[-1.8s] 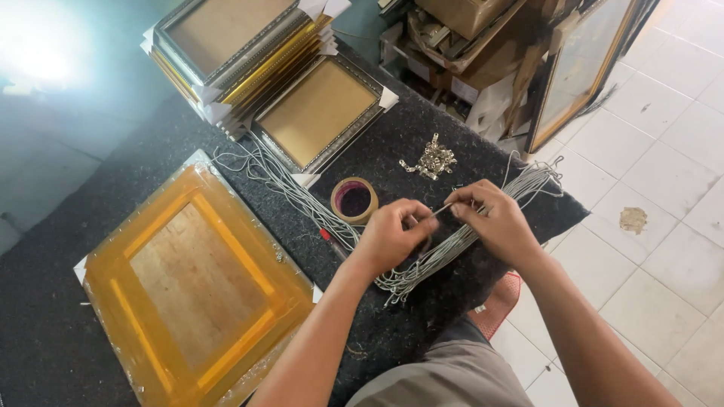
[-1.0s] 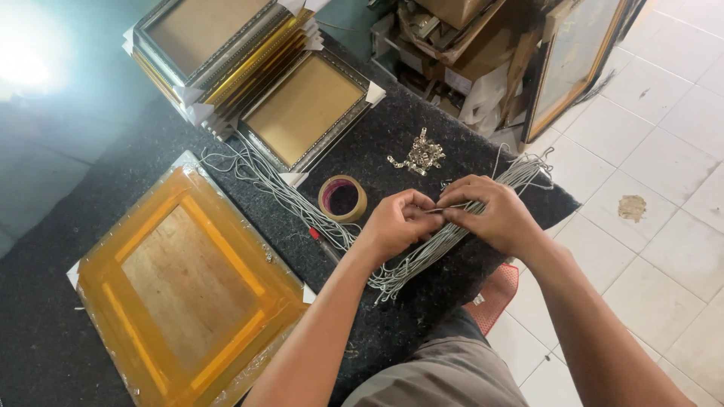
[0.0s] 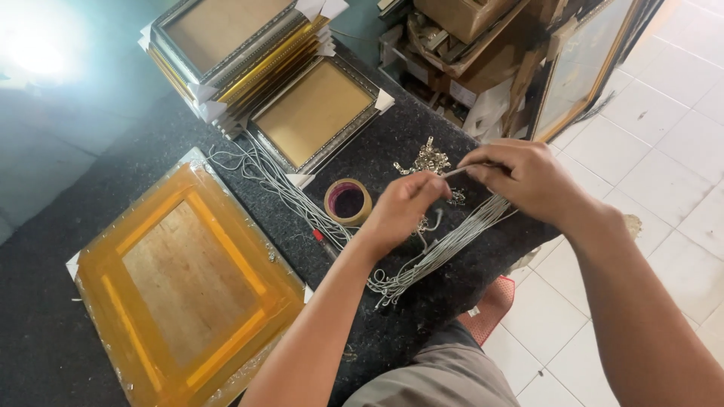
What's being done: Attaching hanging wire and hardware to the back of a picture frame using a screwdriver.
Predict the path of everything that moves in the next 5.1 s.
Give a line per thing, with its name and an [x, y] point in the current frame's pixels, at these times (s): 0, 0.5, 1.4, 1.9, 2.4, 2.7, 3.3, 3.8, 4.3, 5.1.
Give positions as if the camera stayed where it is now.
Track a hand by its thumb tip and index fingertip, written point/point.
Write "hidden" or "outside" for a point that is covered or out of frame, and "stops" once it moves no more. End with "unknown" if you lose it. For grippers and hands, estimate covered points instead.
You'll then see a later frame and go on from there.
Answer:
grey hanging cord: [452, 173] [348, 202] [307, 242] [180, 262] [89, 349] [160, 332] [187, 331] [190, 328] [275, 258] [374, 243]
left hand: [440, 185]/[446, 193] [253, 234]/[272, 245] [196, 281]/[214, 281] [168, 282]/[192, 282] outside outside/[65, 400] outside outside/[97, 404] [163, 344]/[160, 340] [324, 262]/[328, 258]
right hand: [467, 170]/[461, 168] [446, 168]/[448, 173] [449, 147]/[446, 159] [186, 232]/[199, 241] [212, 293]/[219, 305] [241, 259]/[253, 259] [266, 250]/[275, 242] [275, 249]/[279, 247] [393, 165]/[395, 164] [526, 165]/[533, 157]

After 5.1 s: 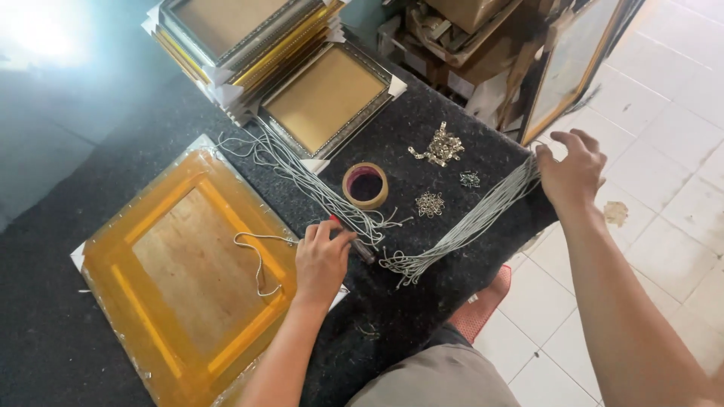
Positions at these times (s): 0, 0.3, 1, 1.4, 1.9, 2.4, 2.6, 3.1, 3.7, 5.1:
grey hanging cord: [396, 224] [308, 238] [401, 200] [472, 212] hidden hidden hidden hidden hidden hidden
left hand: [347, 243]/[351, 239] [341, 249]/[339, 246] [375, 230]/[374, 231] [427, 258]/[419, 234] [250, 303]/[224, 286] [175, 379]/[139, 399] [171, 386]/[132, 406] [168, 390]/outside [173, 391]/outside [278, 262]/[264, 239]
right hand: [544, 145]/[549, 138] [479, 137]/[483, 123] [451, 165]/[443, 169] [562, 126]/[555, 133] [311, 234]/[302, 216] [285, 261]/[280, 225] [288, 258]/[283, 226] [287, 259]/[282, 229] [293, 256]/[285, 233] [329, 263]/[347, 243]

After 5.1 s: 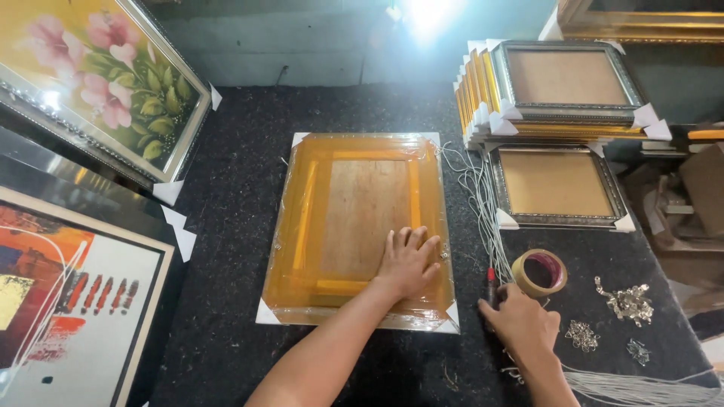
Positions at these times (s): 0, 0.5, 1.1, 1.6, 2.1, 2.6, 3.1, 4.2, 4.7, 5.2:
screwdriver with red and clear handle: [492, 285] [507, 277] [492, 279] [491, 277] [484, 288] [481, 284] [482, 277] [463, 243] [468, 240] [471, 247]
left hand: [437, 262]/[437, 237] [445, 275]/[445, 248] [445, 278]/[446, 254] stops
right hand: [480, 299]/[500, 299] [518, 286]/[495, 276] [492, 288]/[486, 278] [491, 289]/[493, 278] [484, 294]/[488, 285] [486, 292]/[486, 280] [489, 283]/[488, 276] [462, 237]/[464, 226] [466, 223]/[479, 235] [470, 224]/[491, 247]

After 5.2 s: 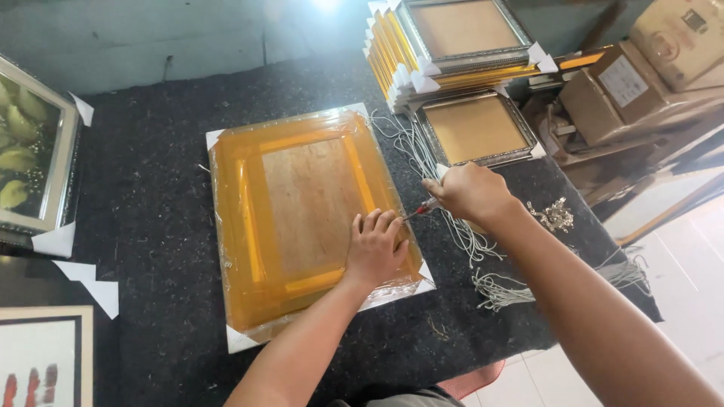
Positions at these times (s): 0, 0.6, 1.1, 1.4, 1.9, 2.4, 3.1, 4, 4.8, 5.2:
right hand: [425, 185]/[447, 201] [431, 210]/[436, 205] [418, 200]/[419, 198] [420, 190]/[419, 189] [431, 189]/[450, 202] [432, 206]/[427, 195] [426, 199]/[422, 201] [431, 206]/[429, 202] [415, 203]/[417, 197] [420, 198]/[428, 181]

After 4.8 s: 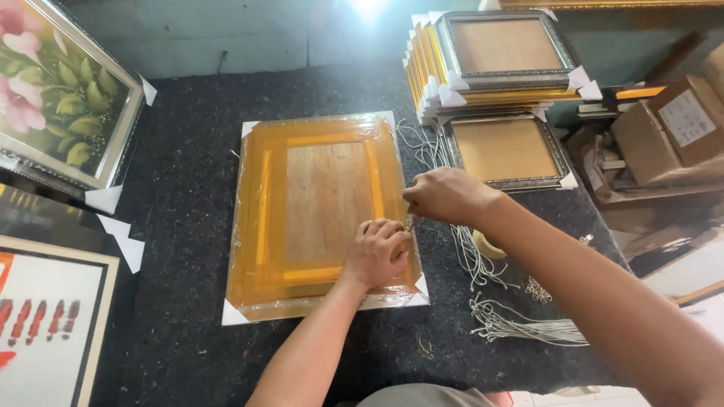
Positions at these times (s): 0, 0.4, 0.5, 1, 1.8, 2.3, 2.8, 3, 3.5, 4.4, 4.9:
right hand: [416, 211]/[420, 206] [422, 207]/[435, 192] [424, 191]/[451, 193] [426, 216]/[422, 211] [432, 219]/[428, 216] [417, 195]/[432, 199] [419, 220]/[395, 185] [416, 211]/[430, 201] [434, 208]/[419, 215] [447, 200]/[430, 205] [438, 200]/[430, 184]

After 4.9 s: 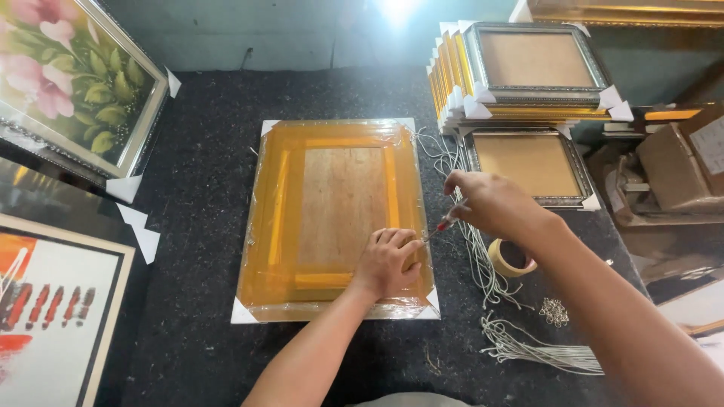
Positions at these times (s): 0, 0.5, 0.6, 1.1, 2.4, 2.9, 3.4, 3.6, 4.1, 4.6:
screwdriver with red and clear handle: [447, 222] [449, 217] [450, 218] [453, 221] [468, 244] [476, 273] [457, 240] stops
small metal hanger with screw: [424, 240] [424, 240] [424, 240] [424, 240] [424, 240] [424, 240] [423, 240] [423, 239] [431, 256] [437, 261]
left hand: [418, 266]/[420, 246] [418, 265]/[420, 245] [418, 265]/[420, 245] [419, 265]/[421, 245] [422, 268]/[424, 246] [418, 268]/[423, 242] [417, 266]/[423, 239] [418, 262]/[419, 235] [434, 262]/[434, 253] [445, 263]/[439, 259]
right hand: [460, 215]/[452, 198] [446, 193]/[467, 194] [452, 195]/[459, 191] [453, 210]/[462, 196] [468, 245]/[476, 240] [461, 289]/[474, 284] [430, 247]/[428, 236] [428, 244]/[427, 239] [436, 264]/[434, 257] [445, 268]/[445, 265]

